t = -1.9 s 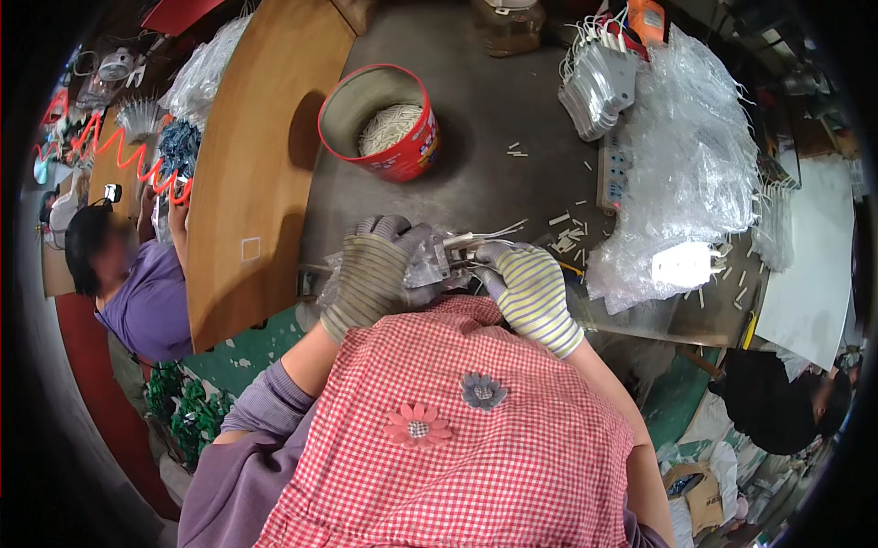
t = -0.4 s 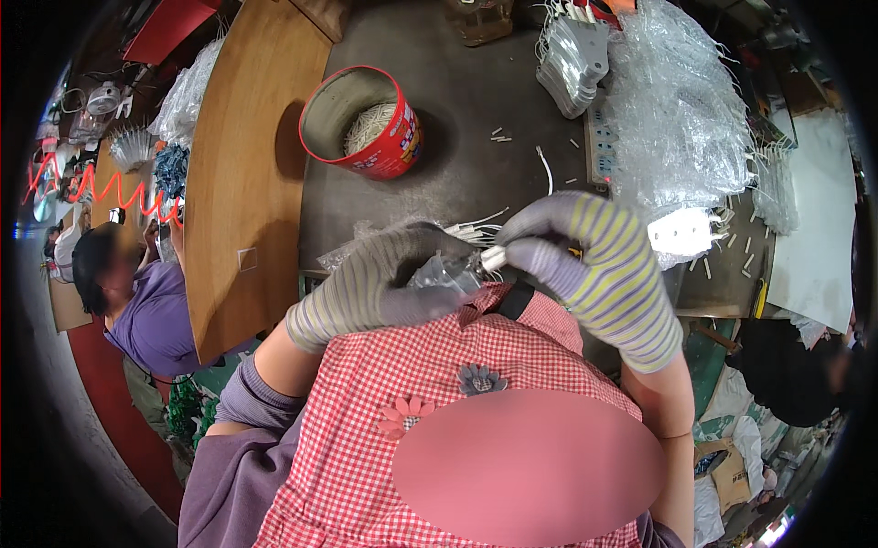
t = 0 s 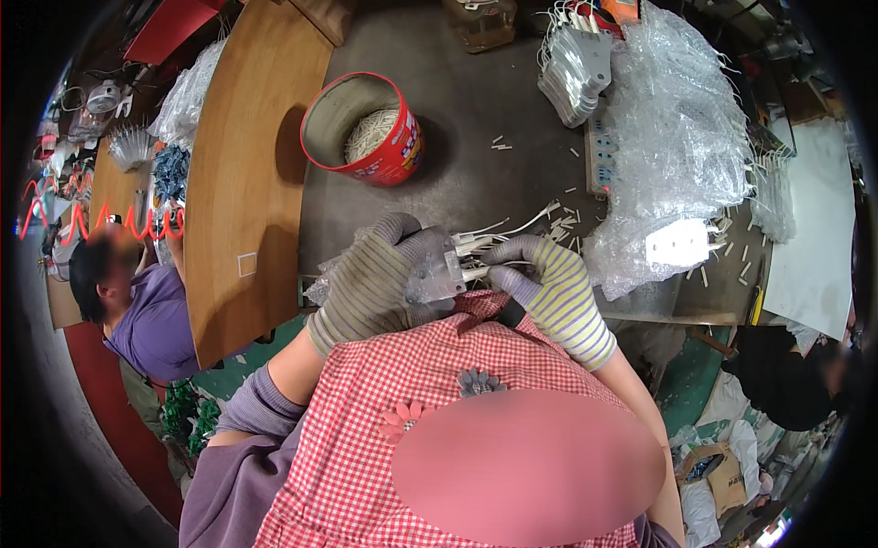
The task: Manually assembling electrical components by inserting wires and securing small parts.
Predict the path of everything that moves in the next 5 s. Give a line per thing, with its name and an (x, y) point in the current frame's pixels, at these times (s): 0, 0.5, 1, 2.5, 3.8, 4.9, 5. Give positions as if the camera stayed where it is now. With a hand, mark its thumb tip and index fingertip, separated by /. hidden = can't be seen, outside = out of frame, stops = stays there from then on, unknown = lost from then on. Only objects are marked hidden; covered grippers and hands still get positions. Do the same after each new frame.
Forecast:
bubble-wrapped heating plate with wires: (428, 271) (407, 256) (404, 259) (327, 244) (327, 244) hidden hidden
bubble-wrapped heating plate with wires: hidden hidden hidden (395, 267) (415, 262) (373, 255) (330, 238)
left hand: (445, 300)/(439, 233) (433, 274)/(426, 223) (455, 276)/(443, 216) (502, 266)/(498, 257) (426, 290)/(413, 234) (377, 261)/(357, 225) (346, 252)/(322, 215)
right hand: (497, 271)/(497, 249) (538, 264)/(546, 248) (532, 259)/(539, 249) (517, 270)/(523, 248) (473, 274)/(471, 257) (573, 263)/(580, 236) (698, 237)/(691, 228)

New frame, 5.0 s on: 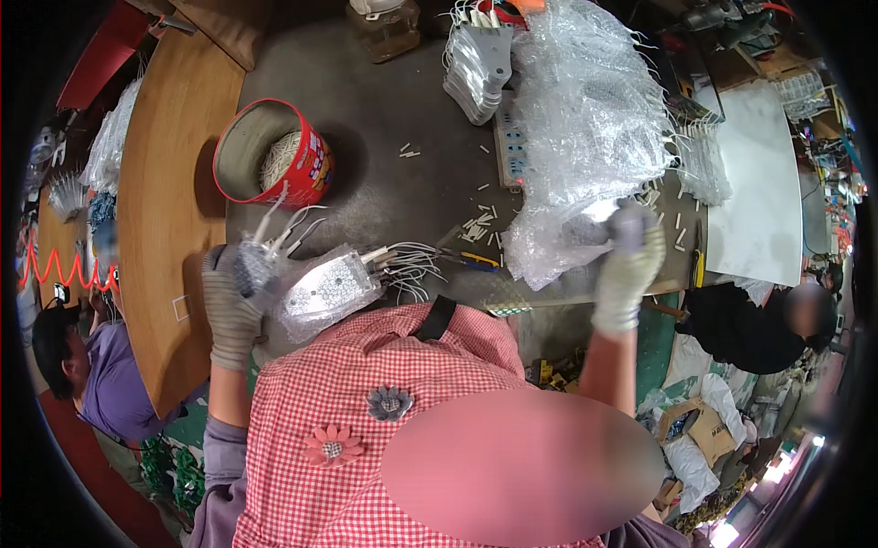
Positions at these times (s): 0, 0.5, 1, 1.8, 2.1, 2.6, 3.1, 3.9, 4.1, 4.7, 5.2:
bubble-wrapped heating plate with wires: (327, 289) (327, 289) (327, 289) (315, 287) (316, 285) (315, 287) (315, 286) (346, 280) (347, 287) (369, 306) (381, 312)
left hand: (273, 280)/(245, 245) (264, 274)/(247, 240) (266, 274)/(264, 243) (426, 276)/(421, 262) (425, 280)/(420, 268) (430, 281)/(423, 272) (430, 284)/(423, 271) (364, 308)/(348, 250) (362, 312)/(347, 252) (368, 309)/(380, 275) (390, 325)/(399, 292)
right hand: (623, 217)/(615, 208) (629, 244)/(635, 242) (674, 234)/(677, 232) (460, 273)/(460, 261) (455, 264)/(454, 258) (451, 262)/(450, 257) (466, 266)/(465, 254) (407, 282)/(411, 266) (415, 292)/(415, 277) (439, 315)/(450, 295) (437, 307)/(440, 299)

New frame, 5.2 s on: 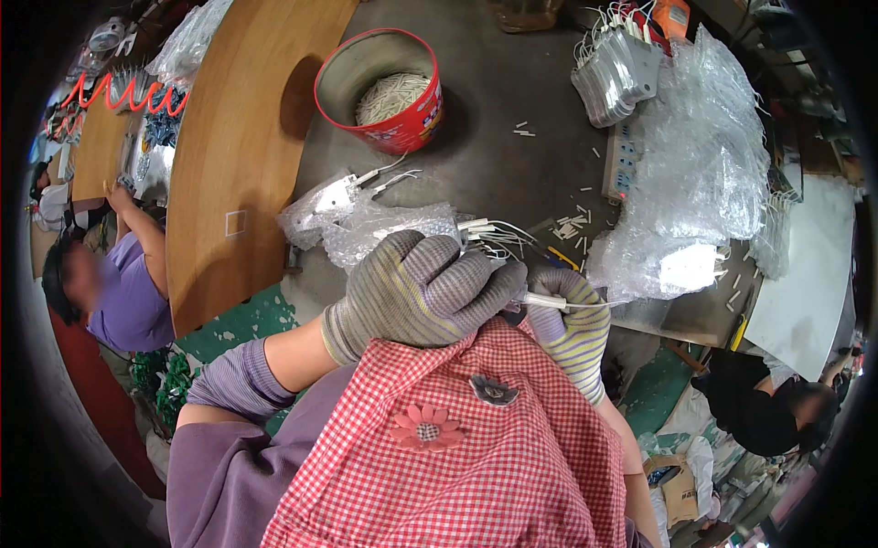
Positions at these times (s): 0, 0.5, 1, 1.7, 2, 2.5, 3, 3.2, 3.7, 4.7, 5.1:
bubble-wrapped heating plate with wires: (473, 288) (478, 289) (448, 268) (336, 189) (319, 212) stops
bubble-wrapped heating plate with wires: (384, 230) (384, 230) (384, 230) (384, 230) (384, 230) (416, 240) (416, 240) (413, 239) (409, 238) (431, 246) (433, 246)
left hand: (478, 303)/(503, 273) (470, 290)/(498, 256) (461, 305)/(456, 219) (362, 193)/(365, 159) (491, 261)/(488, 253) (501, 255)/(497, 245) (516, 265)/(515, 252) (520, 266)/(516, 255) (520, 263)/(517, 253) (441, 276)/(440, 220) (438, 276)/(443, 220)
right hand: (528, 296)/(531, 289) (551, 315)/(552, 293) (530, 273)/(526, 261) (552, 259)/(552, 250) (541, 268)/(541, 259) (546, 271)/(544, 265) (530, 264)/(533, 258) (550, 257)/(545, 249) (556, 267)/(558, 258) (497, 258)/(495, 246) (501, 258)/(499, 250)

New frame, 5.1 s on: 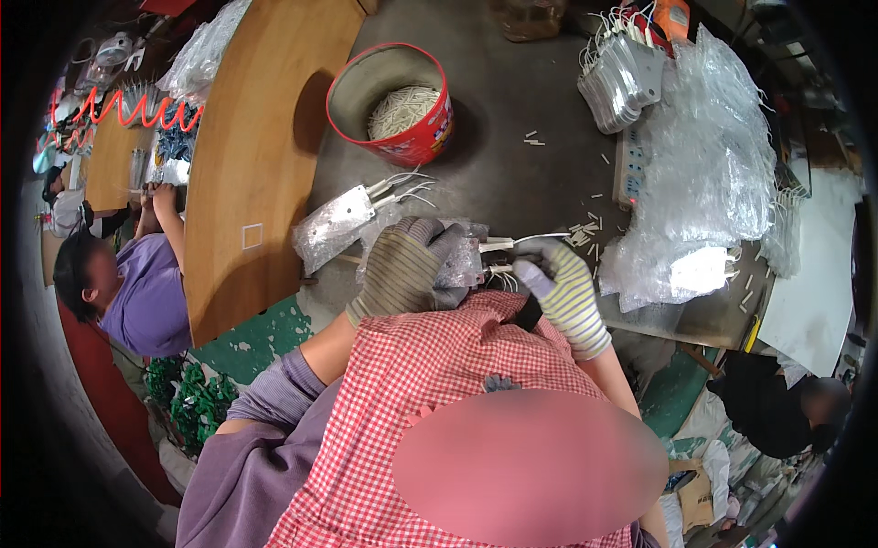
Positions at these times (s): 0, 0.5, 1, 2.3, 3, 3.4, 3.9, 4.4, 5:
bubble-wrapped heating plate with wires: (447, 258) (443, 260) (338, 213) (333, 222) stops
bubble-wrapped heating plate with wires: hidden hidden (414, 248) (415, 246) (415, 246) (412, 244) (450, 249) (451, 262) (460, 247)
left hand: (453, 286)/(456, 232) (457, 283)/(453, 233) (342, 222)/(330, 184) (531, 282)/(530, 269) (534, 276)/(531, 266) (521, 286)/(527, 259) (462, 280)/(461, 228) (464, 292)/(465, 234) (485, 279)/(478, 208)
right hand: (514, 268)/(512, 259) (518, 277)/(509, 262) (720, 279)/(720, 279) (554, 280)/(562, 270) (569, 285)/(571, 276) (549, 283)/(549, 273) (514, 275)/(515, 261) (508, 276)/(507, 263) (560, 261)/(534, 244)

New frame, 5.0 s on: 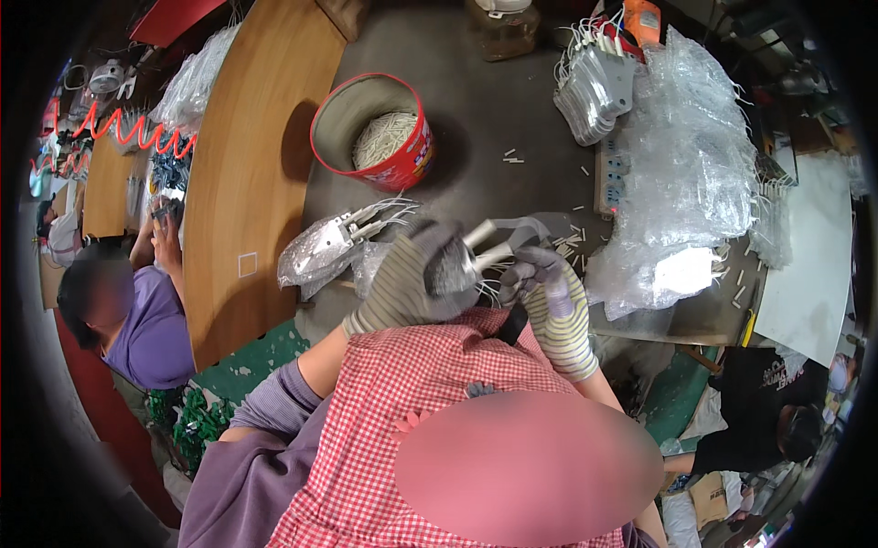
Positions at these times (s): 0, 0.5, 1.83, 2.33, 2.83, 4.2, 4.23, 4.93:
bubble-wrapped heating plate with wires: (446, 267) (504, 200) (488, 199) stops
bubble-wrapped heating plate with wires: (381, 270) (381, 270) (381, 270) (410, 271) (406, 270) (436, 273) (436, 273) (444, 289)
bunch of small white sleeves: hidden hidden (763, 293) (540, 285) (533, 270) hidden hidden hidden
left hand: (471, 297)/(460, 229) (518, 210)/(532, 169) (482, 288)/(489, 267) (500, 283)/(500, 272) (506, 281)/(505, 272) (439, 303)/(435, 252) (440, 302)/(434, 251) (464, 301)/(457, 265)
right hand: (543, 276)/(517, 260) (573, 329)/(567, 315) (761, 297)/(757, 289) (548, 266)/(532, 264) (546, 271)/(542, 262) (497, 291)/(496, 286) (496, 292)/(495, 286) (501, 301)/(499, 289)

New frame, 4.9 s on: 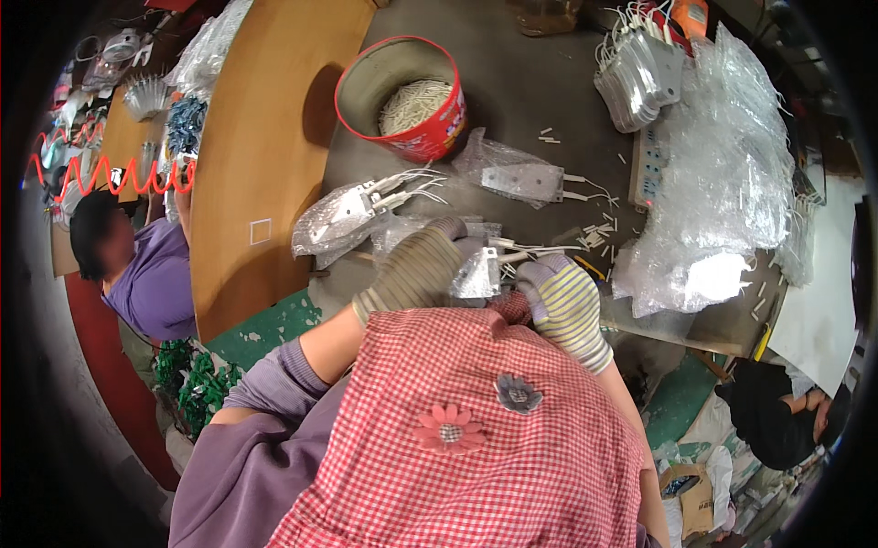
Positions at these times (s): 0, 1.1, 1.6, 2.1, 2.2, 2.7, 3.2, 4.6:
bubble-wrapped heating plate with wires: (466, 269) (523, 178) (514, 173) stops
bubble-wrapped heating plate with wires: (398, 236) (398, 236) (424, 245) (429, 246) (429, 246) (427, 244) (426, 247) (452, 247)
left hand: (486, 282)/(480, 244) (523, 203)/(528, 173) (524, 270)/(520, 260) (536, 271)/(534, 263) (534, 273)/(531, 264) (531, 273)/(526, 265) (535, 275)/(530, 266) (456, 282)/(464, 226)
right hand: (523, 286)/(522, 273) (569, 281)/(564, 264) (572, 271)/(566, 266) (561, 277)/(562, 265) (572, 266)/(580, 249) (596, 246)/(603, 227) (580, 243)/(590, 222) (511, 276)/(514, 253)

